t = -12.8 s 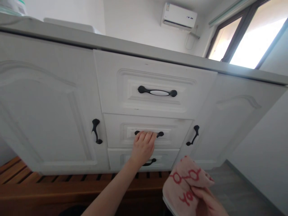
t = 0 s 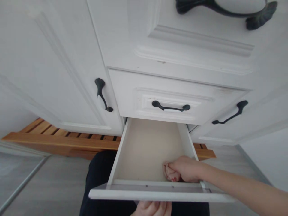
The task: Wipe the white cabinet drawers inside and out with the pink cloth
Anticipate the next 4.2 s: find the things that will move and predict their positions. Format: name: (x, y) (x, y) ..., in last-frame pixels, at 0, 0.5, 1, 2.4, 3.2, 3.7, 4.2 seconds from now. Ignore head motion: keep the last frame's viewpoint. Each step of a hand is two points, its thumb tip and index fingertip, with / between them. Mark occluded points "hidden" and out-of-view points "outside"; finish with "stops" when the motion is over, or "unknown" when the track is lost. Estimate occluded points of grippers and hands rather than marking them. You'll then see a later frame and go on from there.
pink cloth with red print: (171, 172) (127, 163) hidden (143, 192) (200, 196) (235, 198) (192, 147)
white bottom drawer with black handle: (155, 177) (156, 180) (157, 183) (157, 181) (155, 173) (159, 156) (159, 145)
right hand: (179, 175)/(174, 173) (127, 170)/(125, 169) unknown

